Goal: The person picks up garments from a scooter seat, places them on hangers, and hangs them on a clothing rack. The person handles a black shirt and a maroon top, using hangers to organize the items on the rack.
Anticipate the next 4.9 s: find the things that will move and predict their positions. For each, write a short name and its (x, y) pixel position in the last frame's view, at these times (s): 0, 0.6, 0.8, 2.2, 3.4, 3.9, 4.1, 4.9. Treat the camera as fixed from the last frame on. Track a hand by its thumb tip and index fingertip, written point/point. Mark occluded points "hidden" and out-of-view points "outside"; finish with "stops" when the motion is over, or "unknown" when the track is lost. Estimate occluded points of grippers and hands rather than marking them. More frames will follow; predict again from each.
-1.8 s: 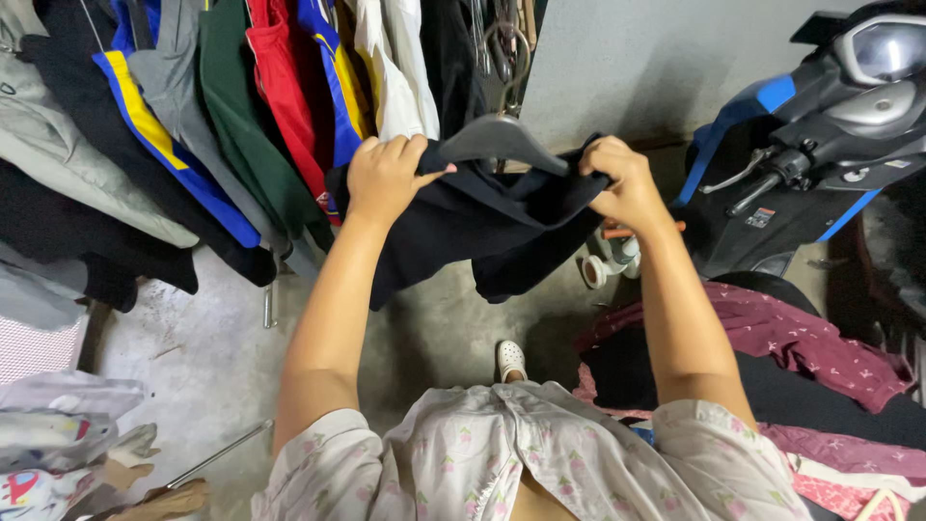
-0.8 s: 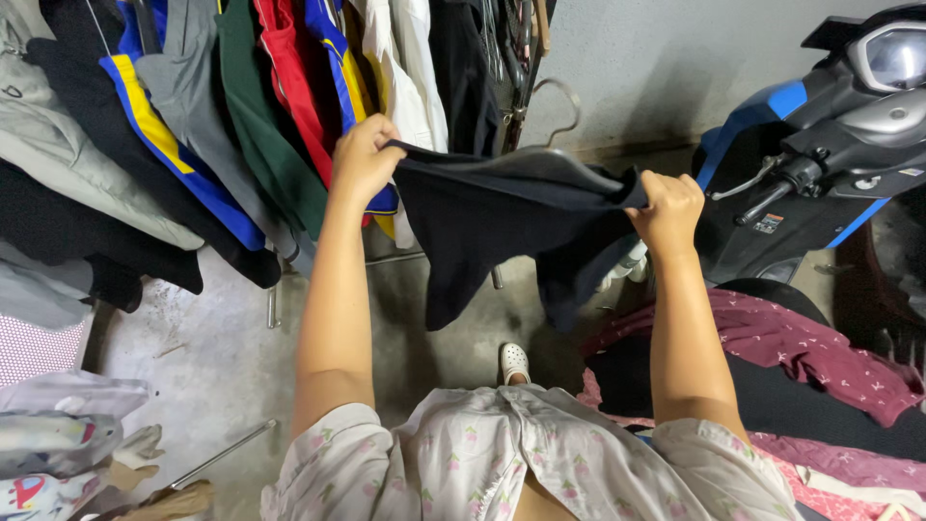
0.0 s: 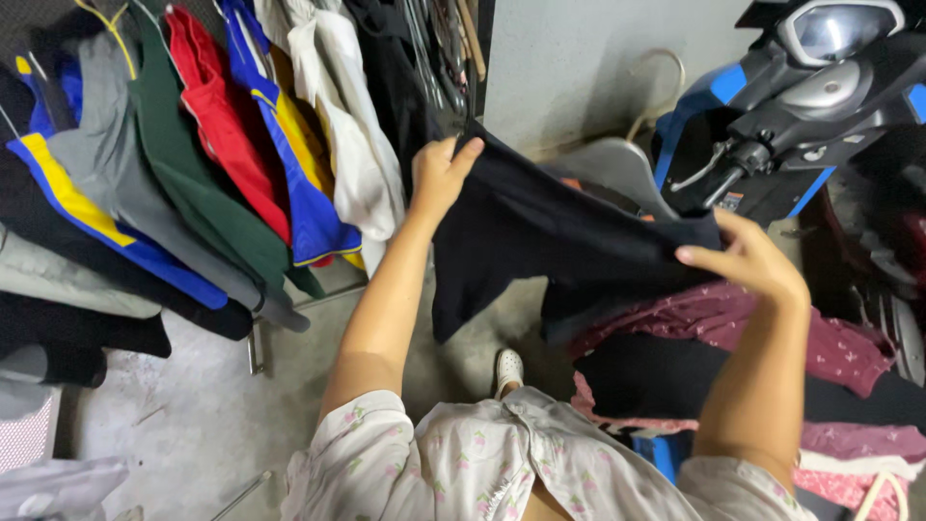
dark navy shorts: (557, 246) (592, 153) (560, 75) (551, 66) stops
gray plastic hanger: (615, 159) (592, 39) outside outside stops
maroon patterned shorts: (723, 321) (723, 321) (723, 321) (723, 321) (786, 315) (678, 263) (625, 275) (453, 284)
left hand: (480, 142)/(467, 140) (545, 118)/(527, 102) (552, 93)/(538, 79) (619, 239)/(605, 209) (712, 309)/(714, 295) (667, 227)/(678, 209) (635, 232)/(645, 235) (336, 213)/(339, 211)
right hand: (684, 251)/(682, 217) (627, 145)/(645, 136) (586, 83)/(604, 76) (644, 254)/(661, 246) (863, 303)/(858, 298) (695, 252)/(701, 249) (656, 249)/(660, 220) (555, 200)/(566, 192)

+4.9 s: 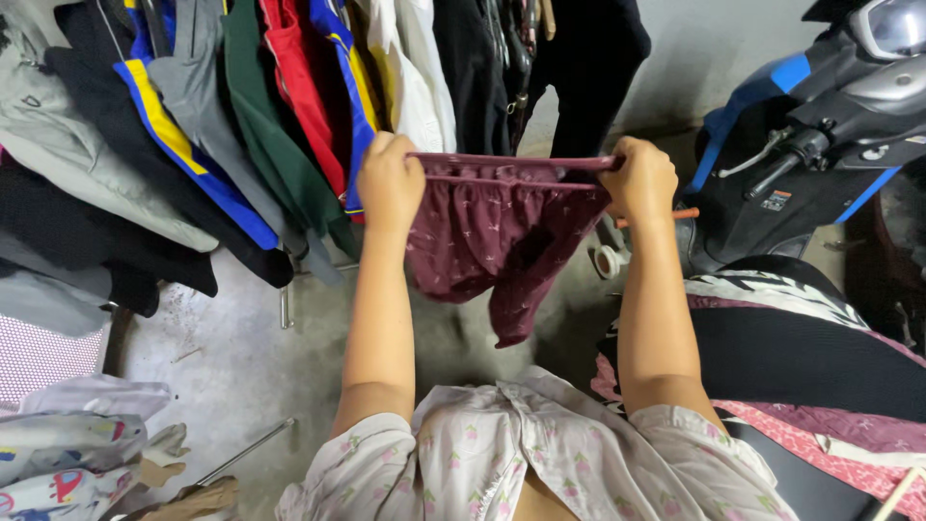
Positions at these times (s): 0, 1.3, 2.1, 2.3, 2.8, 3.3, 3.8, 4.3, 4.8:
maroon patterned shorts: (503, 232) (460, 208) (469, 196) (467, 198) (468, 203) (471, 195) (471, 201) (466, 200) (458, 213)
thin wire hanger: hidden outside outside outside outside outside outside outside (561, 196)
left hand: (405, 154)/(408, 153) (455, 141)/(459, 131) (454, 150)/(458, 141) (455, 147)/(460, 138) (459, 149)/(463, 141) (460, 148)/(466, 140) (465, 149)/(469, 140) (453, 145)/(457, 135) (447, 146)/(450, 138)
right hand: (605, 168)/(617, 161) (530, 15)/(535, 4) outside outside outside outside outside (520, 49)/(517, 34) (552, 205)/(563, 192)

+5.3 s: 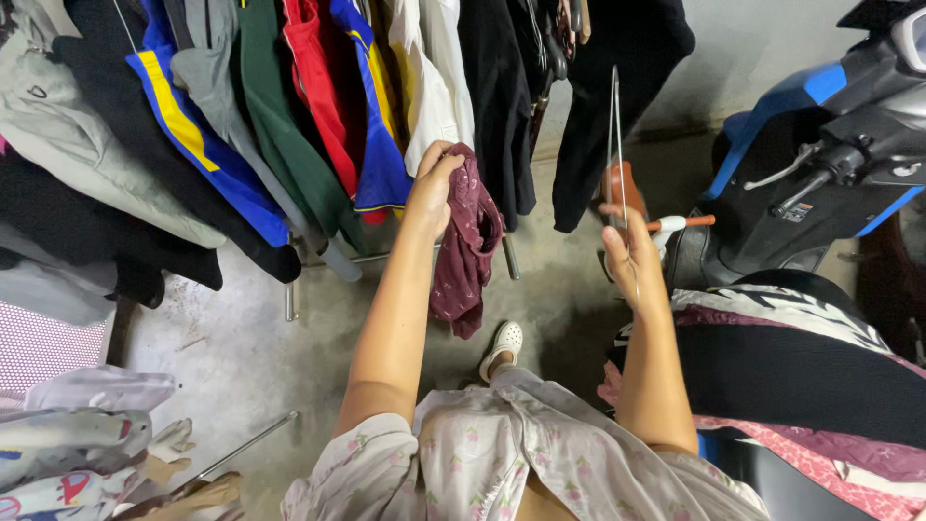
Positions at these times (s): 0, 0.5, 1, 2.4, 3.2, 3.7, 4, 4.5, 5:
dark navy shorts: (625, 65) (625, 65) (625, 65) (625, 65) (625, 65) (625, 65) (631, 18) (617, 26) (619, 55)
maroon patterned shorts: (467, 243) (485, 271) (475, 250) (536, 238) (675, 206) (716, 88) (704, 37) (691, 37) (706, 66)
thin wire hanger: (616, 166) (555, 251) (578, 212) (561, 146) (739, 119) outside outside outside outside
left hand: (460, 156)/(461, 155) (491, 183)/(484, 171) (533, 190)/(522, 166) (466, 165)/(452, 163) (670, 179)/(668, 157) (674, 68)/(660, 53) (653, 57)/(636, 69) (643, 70)/(631, 75) (662, 145)/(675, 92)
right hand: (618, 229)/(608, 216) (555, 239)/(555, 250) (595, 184)/(586, 204) (641, 168)/(643, 162) (718, 148)/(714, 127) (728, 50)/(714, 35) (715, 12)/(698, 0) (691, 38)/(713, 1) (692, 172)/(715, 122)

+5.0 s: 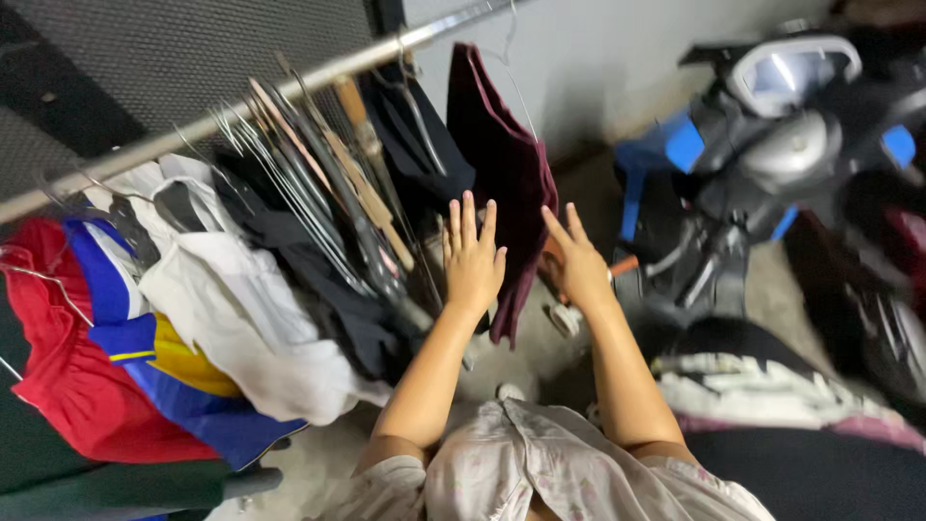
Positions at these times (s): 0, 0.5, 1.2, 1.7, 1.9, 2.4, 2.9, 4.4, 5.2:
black shorts: (796, 475) (796, 475) (769, 463) (752, 460) (687, 415) (570, 379) outside (345, 335) (328, 389)
thin wire hanger: hidden hidden hidden hidden hidden hidden hidden (327, 122) (357, 177)
left hand: (503, 251)/(491, 202) (576, 357)/(579, 308) (701, 410)/(703, 381) (732, 349)/(758, 351) (658, 330)/(672, 311) (467, 342)/(483, 328) (357, 401)/(373, 370) (349, 247)/(346, 233) (344, 286)/(323, 264)
right hand: (546, 261)/(546, 211) (733, 390)/(788, 385) (787, 426)/(803, 423) (715, 458)/(713, 434) (735, 384)/(752, 359) (586, 311)/(598, 282) (392, 474)/(358, 471) (329, 149)/(329, 141) (375, 211)/(375, 207)

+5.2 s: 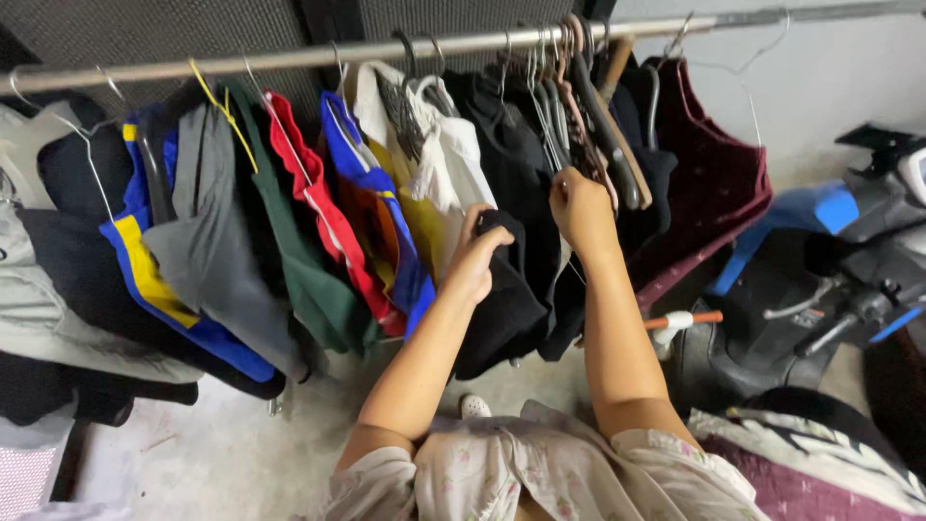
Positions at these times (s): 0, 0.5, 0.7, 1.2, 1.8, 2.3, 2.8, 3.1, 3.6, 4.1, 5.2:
black shorts: (503, 304) (491, 360) (482, 373) (477, 392) (461, 380) (417, 391) (410, 386) (441, 401) (464, 386) (424, 458) (449, 379)
thin wire hanger: (554, 152) (566, 311) (577, 381) (567, 502) (565, 482) (475, 457) (425, 400) (435, 445) (448, 408) (381, 492) (427, 353)
left hand: (508, 238)/(497, 214) (492, 300)/(479, 295) (479, 303)/(457, 296) (517, 346)/(494, 334) (467, 352)/(442, 341) (390, 345)/(367, 339) (345, 360)/(307, 378) (382, 376)/(344, 379) (356, 419)/(334, 407) (384, 478)/(379, 462) (390, 227)/(350, 202)
right hand: (557, 185)/(557, 181) (602, 329)/(603, 326) (618, 365)/(619, 356) (551, 400)/(551, 388) (564, 380)/(584, 399) (466, 398)/(471, 368) (552, 359)/(548, 340) (547, 355)/(550, 336) (566, 313)/(570, 304) (432, 388)/(426, 362) (451, 301)/(418, 285)

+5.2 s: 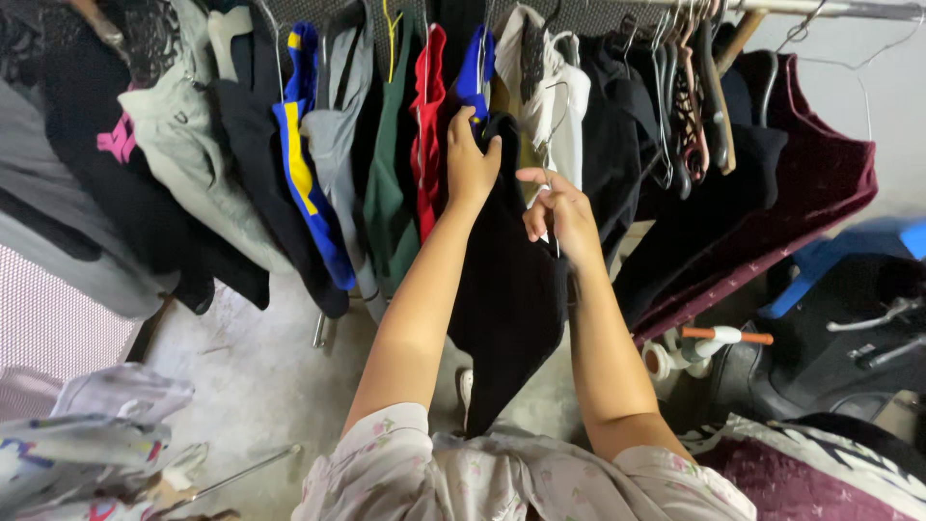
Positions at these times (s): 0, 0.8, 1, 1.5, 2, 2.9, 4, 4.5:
black shorts: (509, 289) (510, 161) (504, 168) (493, 176) stops
thin wire hanger: (547, 181) (544, 47) (536, 54) (521, 42) (521, 42) hidden hidden hidden
mauve patterned garment: (789, 480) (789, 480) (789, 480) (789, 480) (789, 480) outside outside outside
left hand: (496, 138)/(469, 107) (478, 137)/(477, 107) (478, 143)/(476, 114) (475, 141)/(460, 93) (481, 204)/(460, 166) (837, 502)/(878, 481) outside/(888, 496) (802, 377)/(813, 365)
right hand: (546, 192)/(520, 174) (532, 86)/(513, 72) (525, 91)/(509, 78) (520, 114)/(544, 79) (495, 246)/(499, 208) outside outside outside

